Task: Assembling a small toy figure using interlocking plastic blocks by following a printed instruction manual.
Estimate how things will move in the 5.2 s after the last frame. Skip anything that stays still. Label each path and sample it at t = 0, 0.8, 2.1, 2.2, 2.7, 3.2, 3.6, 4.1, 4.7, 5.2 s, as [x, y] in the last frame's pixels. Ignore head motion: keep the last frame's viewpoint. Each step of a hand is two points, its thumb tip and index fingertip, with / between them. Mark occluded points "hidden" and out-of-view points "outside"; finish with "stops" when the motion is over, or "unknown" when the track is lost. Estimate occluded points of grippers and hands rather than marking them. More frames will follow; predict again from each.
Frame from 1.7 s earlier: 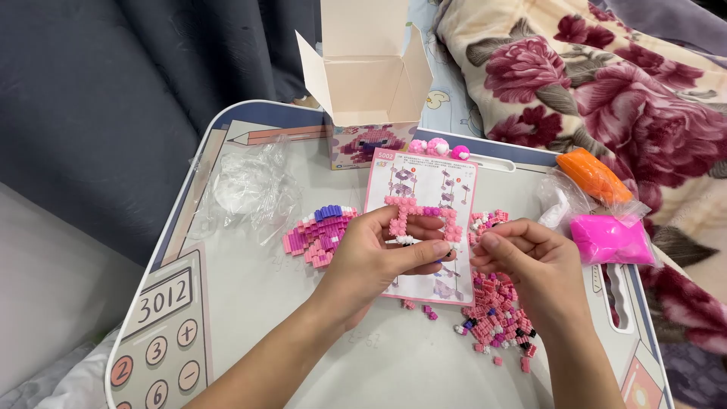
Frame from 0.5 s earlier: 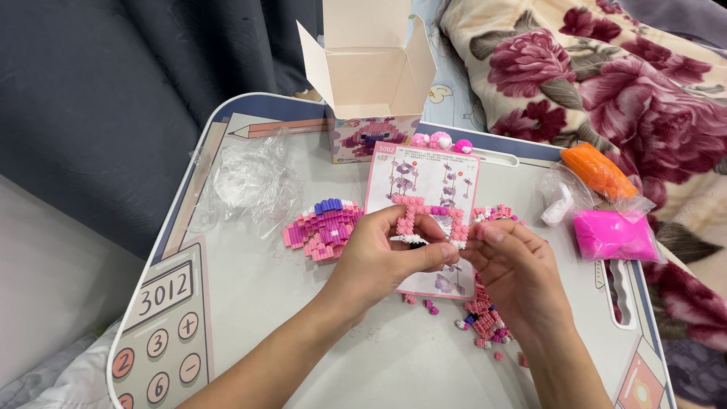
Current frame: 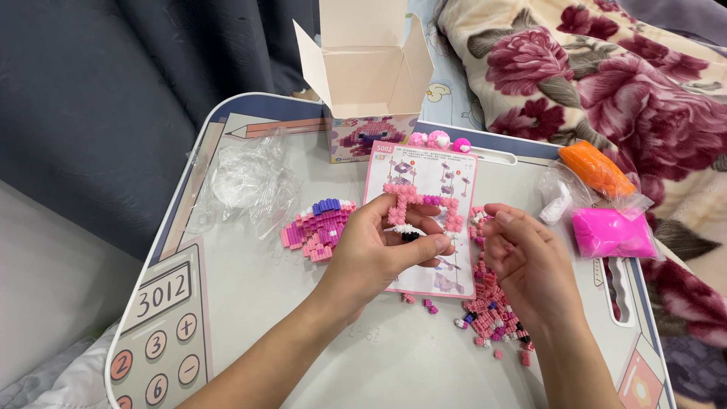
pink block frame with white, black and blue pieces: [423, 216] [422, 215] [436, 227] [430, 230] [443, 219] [443, 220] [443, 221] [445, 224] [458, 222] [456, 217]
left hand: [448, 240]/[437, 210] [449, 242]/[433, 214] [463, 268]/[452, 247] [467, 268]/[463, 264] [463, 262]/[449, 251] [462, 251]/[441, 258] [464, 256]/[452, 258] [467, 254]/[454, 256] [487, 266]/[478, 264] [477, 260]/[475, 258]
right hand: [500, 217]/[485, 208] [509, 217]/[490, 213] [480, 241]/[471, 242] [471, 242]/[462, 246] [461, 240]/[457, 237] [463, 237]/[464, 238] [465, 238]/[464, 239] [466, 236]/[465, 241] [497, 228]/[486, 243] [495, 233]/[485, 245]

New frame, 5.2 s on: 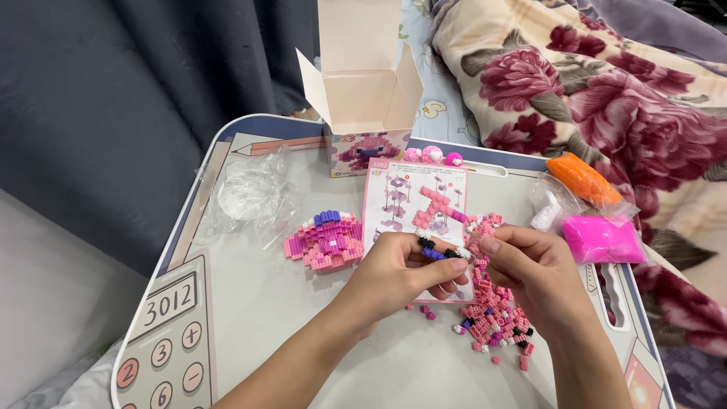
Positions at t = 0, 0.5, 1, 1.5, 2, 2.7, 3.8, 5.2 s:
pink block frame with white, black and blue pieces: [448, 226] [448, 226] [448, 225] [446, 222] [446, 222] [444, 222] [446, 223] [456, 257]
left hand: [466, 265]/[465, 264] [463, 263]/[459, 271] [462, 263]/[458, 273] [461, 261]/[455, 270] [459, 260]/[454, 270] [459, 262]/[457, 272] [461, 262]/[462, 265] [469, 255]/[463, 245]
right hand: [485, 240]/[477, 253] [477, 244]/[471, 254] [475, 244]/[471, 256] [480, 240]/[471, 253] [474, 244]/[468, 256] [475, 245]/[468, 252] [471, 246]/[464, 254] [478, 256]/[478, 250]

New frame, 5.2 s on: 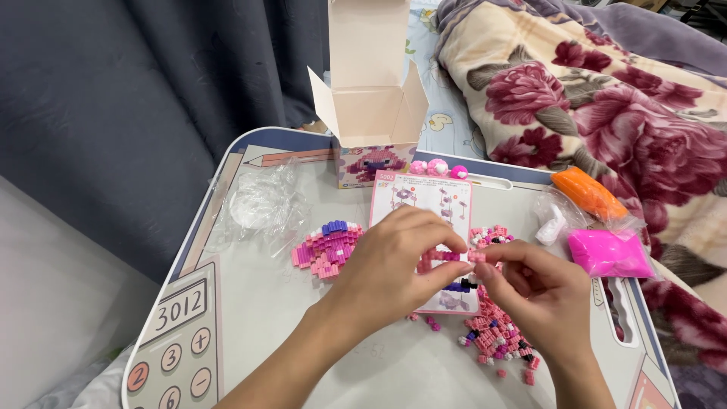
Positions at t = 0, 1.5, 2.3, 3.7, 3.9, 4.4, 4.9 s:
pink block frame with white, black and blue pieces: [457, 267] [486, 234] [447, 252] [454, 271] [451, 273] [444, 269] [443, 269]
left hand: [469, 265]/[463, 256] [480, 317]/[466, 310] [440, 218]/[453, 242] [457, 250]/[464, 269] [459, 253]/[467, 275] [450, 245]/[456, 275] [450, 246]/[457, 269]
right hand: [479, 267]/[479, 261] [527, 229]/[517, 228] [507, 263]/[486, 229] [499, 258]/[500, 235] [475, 261]/[473, 247] [467, 262]/[470, 243] [469, 263]/[470, 245]

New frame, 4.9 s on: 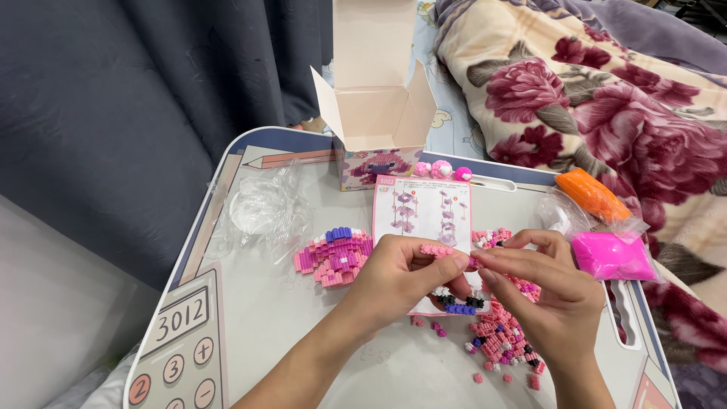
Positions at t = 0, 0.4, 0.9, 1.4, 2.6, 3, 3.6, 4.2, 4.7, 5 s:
left hand: [466, 258]/[471, 281] [466, 259]/[471, 282] [463, 258]/[468, 284] [463, 259]/[468, 279] [478, 276]/[472, 261] [481, 277]/[471, 272] [474, 267]/[461, 281] [472, 268]/[460, 282] [472, 276]/[461, 287] [474, 273]/[462, 277]
right hand: [482, 273]/[483, 255] [481, 274]/[482, 256] [481, 272]/[482, 255] [478, 271]/[480, 256] [488, 277]/[489, 261] [485, 284]/[488, 269] [489, 269]/[481, 253] [487, 267]/[479, 256] [485, 267]/[468, 266] [483, 272]/[475, 267]

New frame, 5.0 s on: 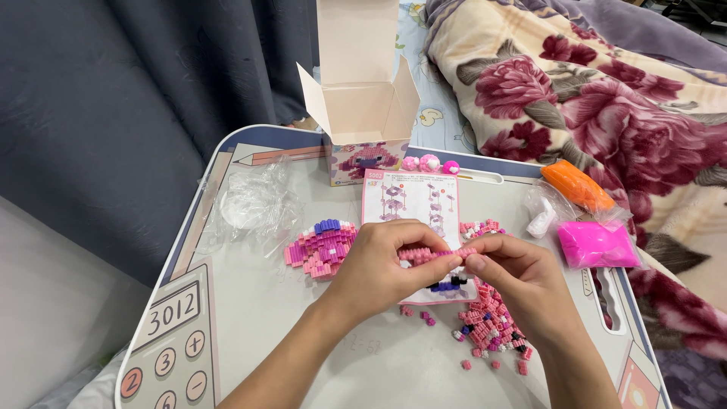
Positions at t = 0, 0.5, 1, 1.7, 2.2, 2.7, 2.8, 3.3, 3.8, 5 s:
pink block frame with white, black and blue pieces: [441, 266] [413, 243] [395, 231] [413, 233] [425, 239] [426, 244] stops
small pink block: hidden hidden [499, 277] [486, 247] [483, 237] [474, 227] [468, 232] [456, 238] stops
left hand: [457, 259]/[446, 263] [438, 226]/[427, 231] [412, 210]/[407, 214] [433, 234]/[437, 216] [452, 253]/[450, 238] [455, 260]/[458, 245] [455, 262]/[455, 250] [453, 275]/[455, 258] stops
right hand: [469, 260]/[461, 256] [494, 315]/[491, 311] [503, 288]/[499, 280] [496, 262]/[490, 244] [495, 247]/[487, 226] [485, 232]/[476, 223] [478, 236]/[468, 229] [465, 239]/[457, 235] stops

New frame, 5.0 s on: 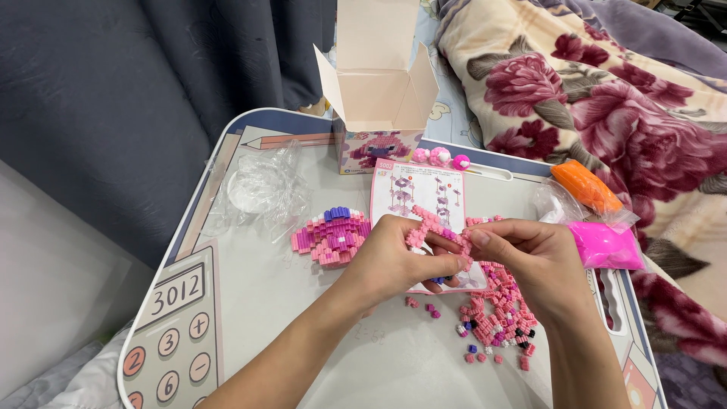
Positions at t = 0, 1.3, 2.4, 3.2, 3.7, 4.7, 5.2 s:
pink block frame with white, black and blue pieces: [440, 241] [440, 241] [443, 236] [446, 235] [446, 221] [444, 233] [435, 293]
left hand: [464, 267]/[464, 253] [461, 267]/[462, 256] [459, 264]/[457, 250] [461, 252]/[455, 244] [469, 242]/[454, 237] [475, 244]/[460, 240] [444, 316]/[431, 307]
right hand: [478, 238]/[473, 230] [477, 241]/[473, 232] [479, 235]/[474, 229] [480, 245]/[470, 234] [478, 239]/[468, 230] [503, 252]/[499, 235] [482, 324]/[488, 323]

